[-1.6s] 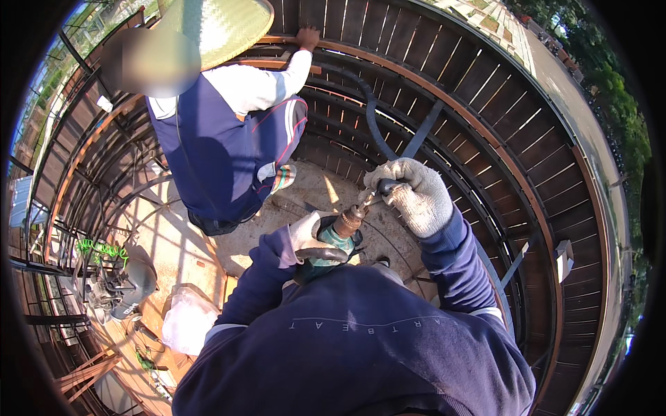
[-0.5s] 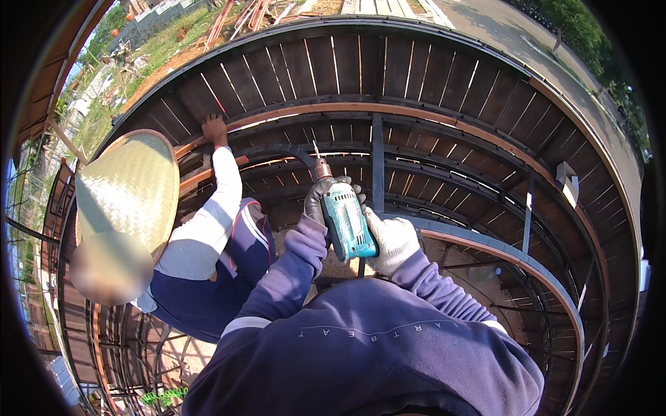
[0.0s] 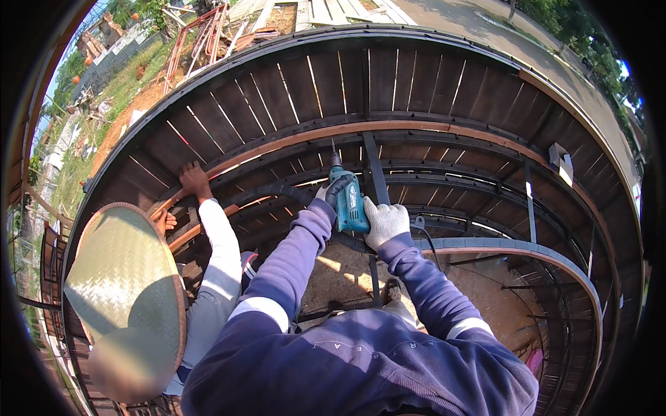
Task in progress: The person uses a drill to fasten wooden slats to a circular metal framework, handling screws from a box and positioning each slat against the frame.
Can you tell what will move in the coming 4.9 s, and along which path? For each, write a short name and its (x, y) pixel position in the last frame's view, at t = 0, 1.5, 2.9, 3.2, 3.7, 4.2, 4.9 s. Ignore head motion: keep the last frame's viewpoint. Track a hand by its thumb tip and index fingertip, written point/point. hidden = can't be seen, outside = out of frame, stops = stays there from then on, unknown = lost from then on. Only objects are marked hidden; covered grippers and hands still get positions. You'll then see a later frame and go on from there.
teal electric drill: (348, 200) (339, 187) (339, 172) (336, 176) (353, 178) (376, 164) (374, 166)
left hand: (345, 178)/(349, 178) (343, 174)/(331, 169) (351, 171)/(314, 154) (342, 165)/(325, 158) (328, 136)/(332, 139) (334, 134)/(339, 135) (338, 143)/(334, 137)
right hand: (363, 229)/(368, 199) (362, 211)/(361, 187) (359, 197)/(360, 185) (360, 194)/(359, 181) (368, 209)/(373, 179) (380, 193)/(391, 174) (379, 191)/(388, 173)

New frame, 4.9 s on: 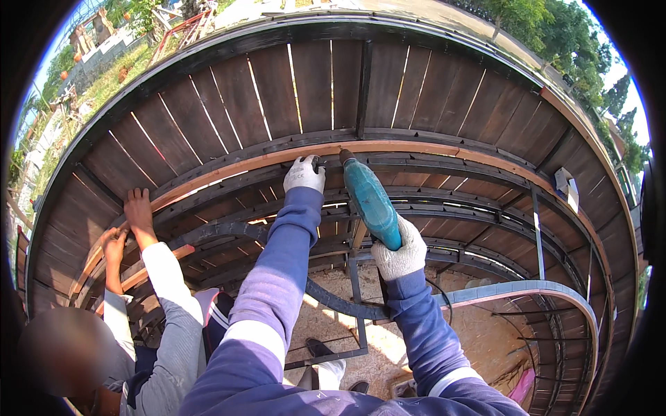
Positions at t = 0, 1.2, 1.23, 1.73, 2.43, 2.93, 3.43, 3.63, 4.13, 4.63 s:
teal electric drill: (370, 202) (347, 216) (347, 215) (343, 219) (340, 219) (335, 220) (334, 217) stops
left hand: (320, 167)/(314, 159) (296, 151)/(307, 144) (297, 151)/(308, 144) (298, 153)/(306, 149) (310, 159)/(320, 155) (315, 162)/(327, 165) (327, 181)/(338, 193) (328, 181)/(337, 198) (324, 177)/(334, 191) (326, 178)/(336, 185)
right hand: (377, 237)/(388, 212) (365, 250)/(374, 224) (366, 250)/(374, 225) (362, 255)/(370, 225) (362, 258)/(367, 223) (364, 254)/(366, 220) (355, 251)/(358, 210) stops

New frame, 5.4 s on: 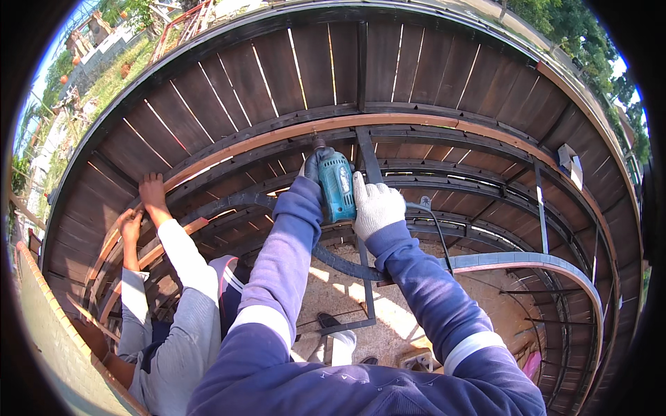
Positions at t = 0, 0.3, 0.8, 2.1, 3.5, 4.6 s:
teal electric drill: (335, 185) (332, 181) (335, 180) (353, 254) (372, 263) (358, 271)
left hand: (327, 146)/(340, 156) (324, 142)/(336, 153) (325, 140)/(337, 153) (348, 222)/(349, 214) (368, 236)/(355, 223) (354, 244)/(344, 226)
right hand: (362, 209)/(361, 174) (358, 206)/(358, 170) (361, 202)/(360, 170) (500, 292)/(510, 275) (554, 151)/(554, 150) (573, 137)/(570, 132)

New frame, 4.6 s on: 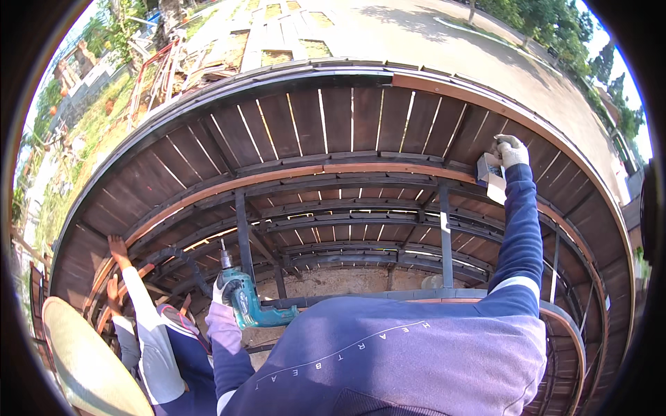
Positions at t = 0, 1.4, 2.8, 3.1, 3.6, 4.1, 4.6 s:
teal electric drill: (245, 300) (241, 331) (200, 325) (173, 297) (175, 269) stops
small metal screw: hidden (235, 304) (151, 286) (142, 258) (153, 232) stops
left hand: (237, 280)/(236, 266) (255, 333)/(246, 318) (176, 300)/(184, 299) (161, 274)/(168, 273) (173, 252)/(171, 251) (164, 239)/(167, 241) (164, 238)/(169, 239)
right hand: (504, 145)/(500, 139) (246, 298)/(233, 300) (226, 331)/(204, 312) (196, 313)/(184, 292) (188, 290)/(178, 267) (181, 287)/(169, 268) (178, 289)/(169, 269)

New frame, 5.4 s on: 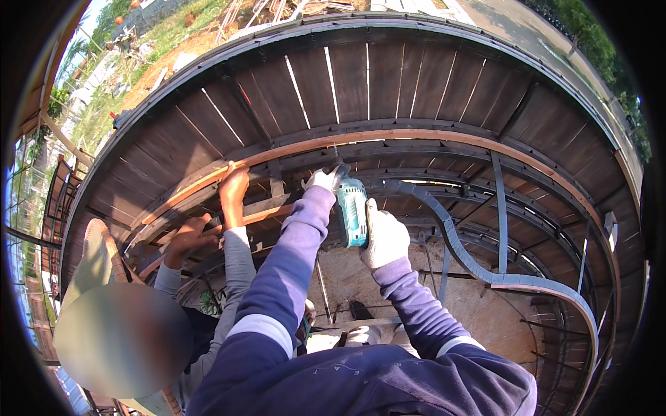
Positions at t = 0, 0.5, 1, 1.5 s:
right hand: (366, 237)/(372, 202) (352, 242)/(369, 202) (351, 238)/(369, 200) (346, 238)/(369, 199)

